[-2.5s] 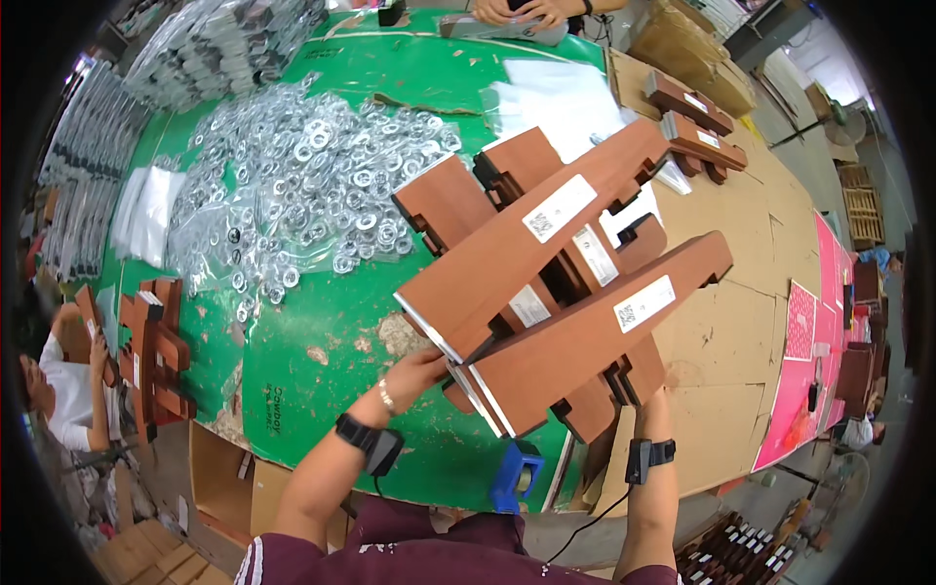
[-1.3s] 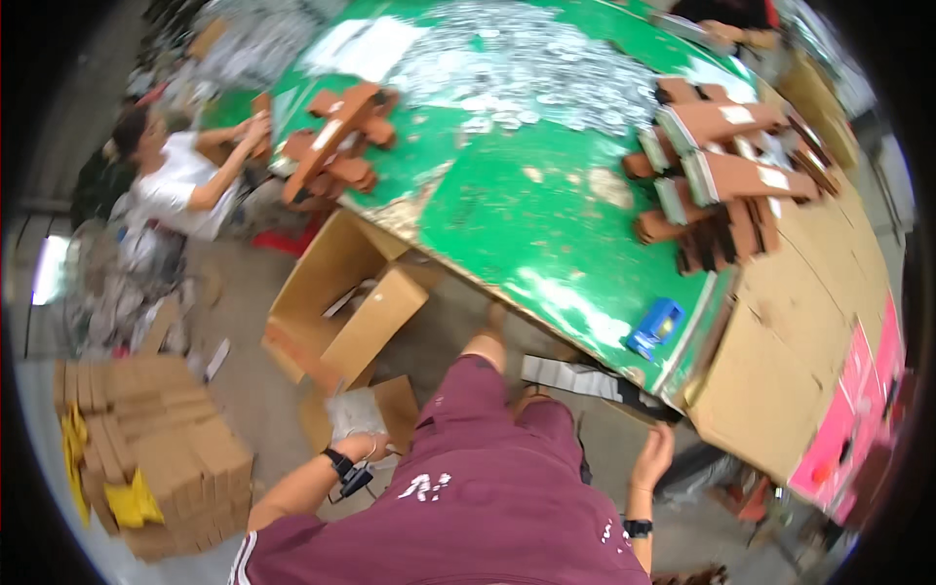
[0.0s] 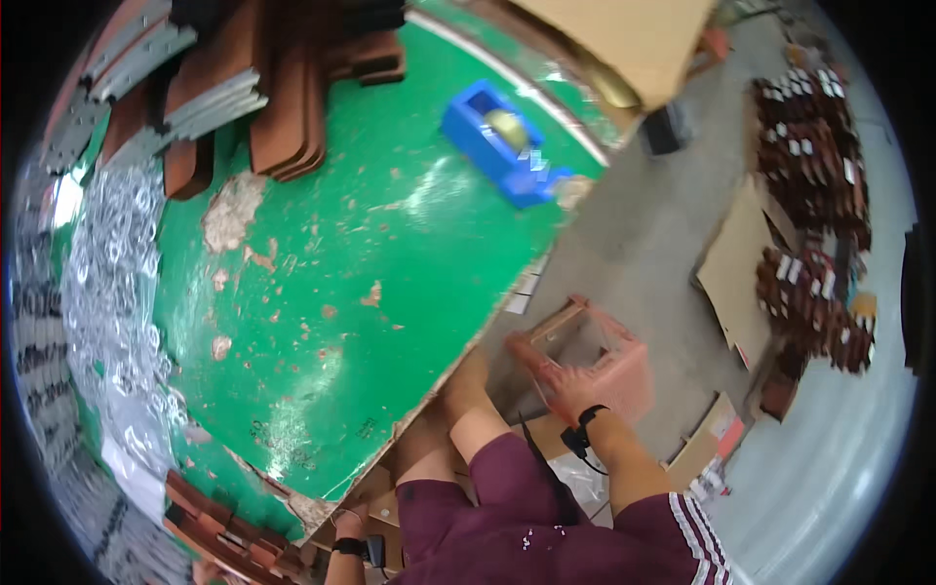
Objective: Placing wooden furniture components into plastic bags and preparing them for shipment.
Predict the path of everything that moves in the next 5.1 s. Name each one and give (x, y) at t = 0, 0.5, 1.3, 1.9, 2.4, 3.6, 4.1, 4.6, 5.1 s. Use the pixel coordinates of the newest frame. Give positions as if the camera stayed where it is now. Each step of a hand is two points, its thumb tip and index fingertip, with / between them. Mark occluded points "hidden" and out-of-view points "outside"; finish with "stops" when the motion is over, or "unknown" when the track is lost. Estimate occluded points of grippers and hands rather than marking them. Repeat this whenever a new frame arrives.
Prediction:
tall open cardboard box: (377, 512) (371, 538) (435, 568) outside outside (450, 577) stops
cardboard box of plastic bags: (545, 485) (545, 485) (545, 485) (545, 485) (545, 485) (541, 487) (473, 471) (416, 451) (426, 450)
pink plastic stool: (588, 363) (583, 357) (528, 400) stops
left hand: (369, 495)/(364, 494) (416, 481)/(377, 497) (489, 510)/(482, 507) outside (523, 568)/(520, 574) (518, 457)/(525, 453) (427, 421)/(430, 419) (394, 375)/(394, 368) (491, 407)/(476, 416)
right hand: (559, 400)/(558, 371) (573, 375)/(562, 345) (527, 248)/(519, 233) (461, 389)/(450, 376) (466, 357)/(453, 344) (460, 330)/(458, 315) (461, 326)/(461, 314) (459, 320)/(460, 307) (498, 268)/(499, 264)

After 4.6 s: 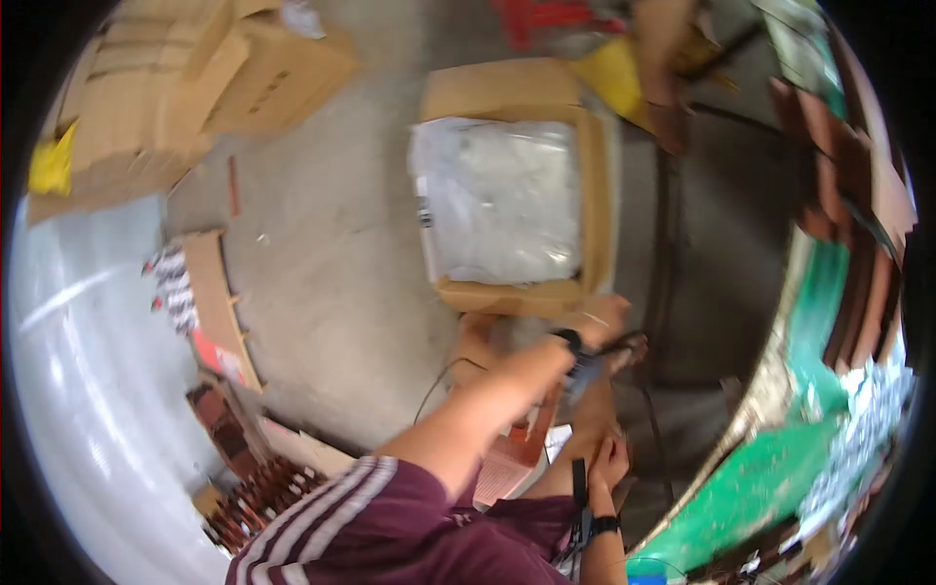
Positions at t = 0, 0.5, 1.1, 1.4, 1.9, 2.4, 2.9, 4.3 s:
cardboard box of plastic bags: (512, 193) (504, 193) (511, 192) (453, 178) (500, 174) (507, 187) stops
clear plastic bag: hidden hidden hidden hidden hidden hidden (592, 270) (769, 456)
left hand: (618, 311)/(619, 310) (482, 313)/(480, 279) (538, 296)/(526, 290) (527, 260)/(516, 255) (523, 257)/(517, 254) (479, 208)/(478, 203) (550, 248)/(533, 235) (731, 450)/(749, 450)
right hand: (608, 438)/(609, 435) (587, 445)/(583, 438) (529, 489)/(524, 488) (541, 464)/(536, 462) (604, 419)/(602, 418) (625, 427)/(625, 424) (610, 473)/(625, 462) (555, 434)/(545, 419)

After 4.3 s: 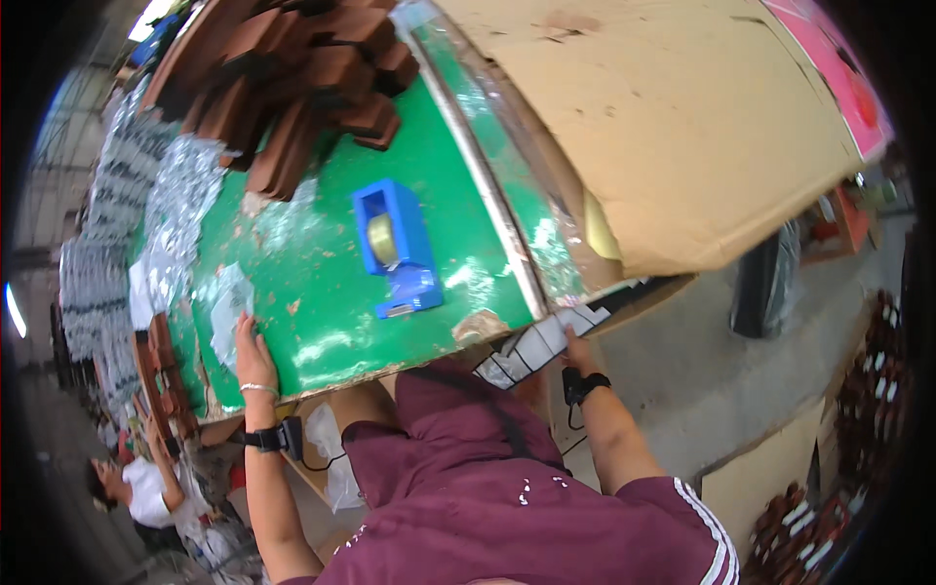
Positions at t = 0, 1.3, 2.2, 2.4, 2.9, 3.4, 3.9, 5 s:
clear plastic bag: (230, 312) (251, 305) (245, 305) (239, 310) (245, 300) (253, 302) (272, 383) (540, 420)
left hand: (258, 338)/(250, 317) (293, 315)/(278, 298) (261, 314)/(256, 301) (225, 317)/(222, 303) (257, 323)/(249, 311) (242, 325)/(250, 312) (268, 364)/(275, 359) (554, 408)/(547, 391)
right hand: (566, 324)/(561, 336) (458, 302)/(486, 238) (477, 229)/(471, 143) (315, 148)/(316, 84) (292, 256)/(282, 186) (209, 271)/(172, 228) outside (758, 565)/(766, 554)

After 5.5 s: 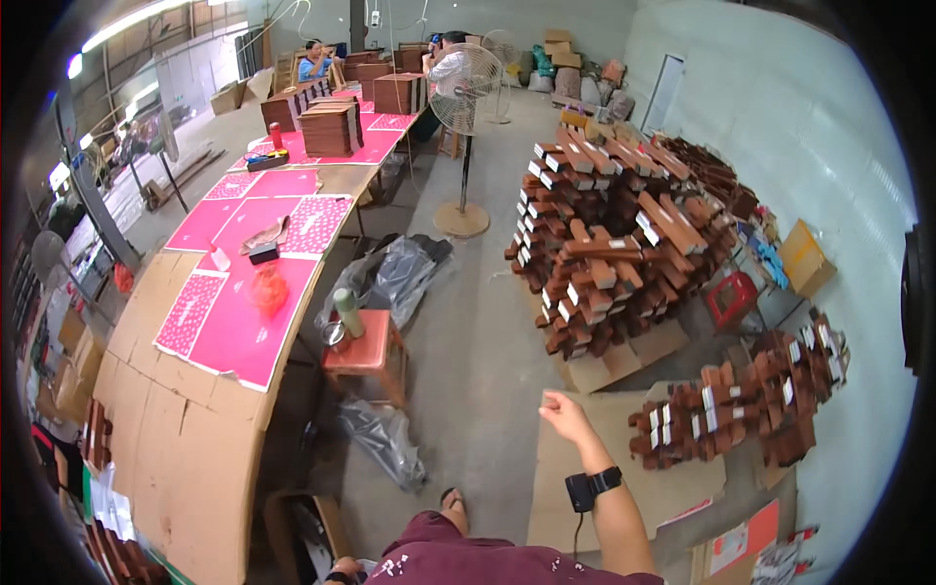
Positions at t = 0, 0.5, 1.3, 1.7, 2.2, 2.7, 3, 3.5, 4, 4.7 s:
large pedestal fan: (468, 110) (468, 110) (468, 110) (488, 117) (506, 130) (492, 127) (499, 127) (486, 132) (480, 127) hidden
left hand: (363, 562)/(358, 561) (384, 462)/(379, 463) unknown
right hand: (539, 410)/(544, 394) (506, 251)/(506, 248) (462, 174)/(475, 173) (465, 165)/(483, 161) (479, 160)/(481, 162) (468, 164)/(470, 165) (470, 164)/(470, 163) (463, 165)/(462, 165) (454, 182)/(457, 178) (420, 332)/(393, 351)

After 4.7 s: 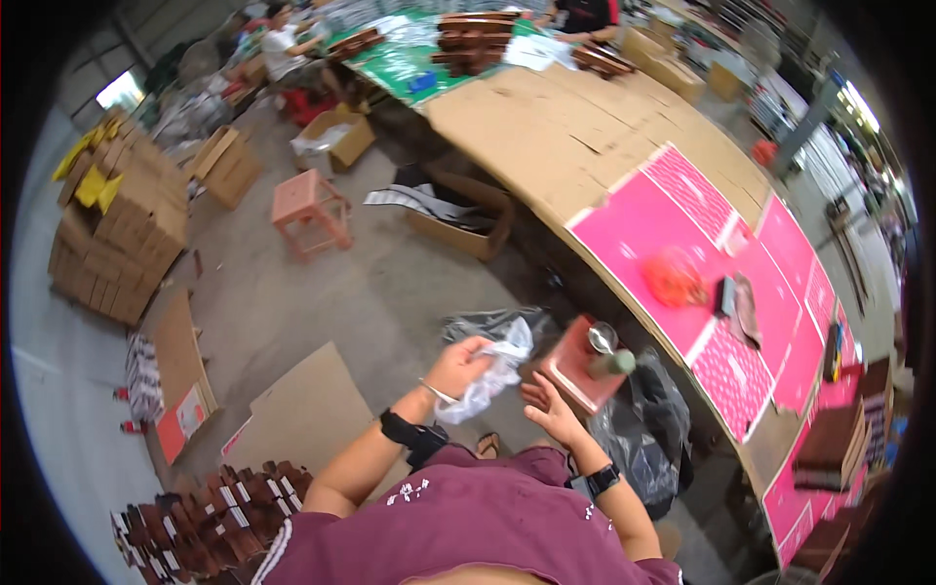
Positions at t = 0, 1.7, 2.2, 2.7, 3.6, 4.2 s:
pink plastic stool: (312, 214) (312, 214) (312, 214) (307, 213) (330, 262) (341, 235)
clear plastic bag: (490, 373) (371, 100) (408, 76) stops
left hand: (491, 358)/(500, 350) (346, 110)/(346, 109) (394, 85)/(395, 82) (351, 140)/(352, 140) (348, 189)/(345, 195) (349, 168)/(352, 173)
right hand: (526, 411)/(536, 377) (402, 87)/(407, 87) (425, 70)/(432, 55) (405, 78)/(420, 71) stops

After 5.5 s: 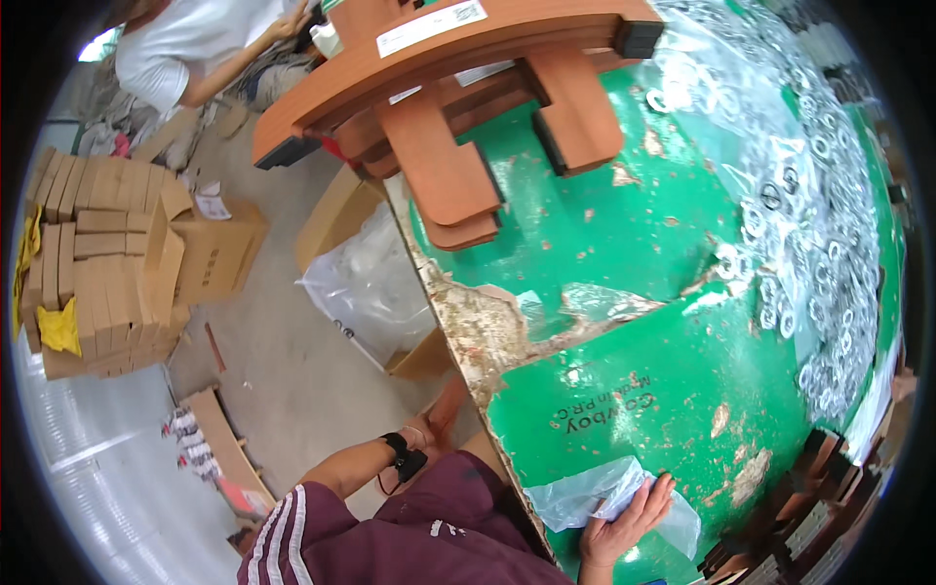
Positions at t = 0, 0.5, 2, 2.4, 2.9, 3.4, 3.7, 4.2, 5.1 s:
clear plastic bag: (611, 500) (605, 474) (633, 467) (592, 466) (603, 459) (638, 478) (625, 475) (643, 483) (661, 476)
curved brown wooden leg bundle: hidden hidden (811, 569) (801, 571) hidden outside outside (650, 491) (636, 485)
curved brown wooden leg bundle: hidden hidden (798, 571) (789, 573) outside outside outside stops
left hand: (433, 444)/(427, 431) (408, 372)/(410, 351) (551, 500)/(596, 487) (543, 505)/(571, 483) (541, 499)/(579, 484) (540, 521)/(593, 512) (553, 523)/(603, 518) (544, 515)/(590, 513) (579, 470)/(578, 467)

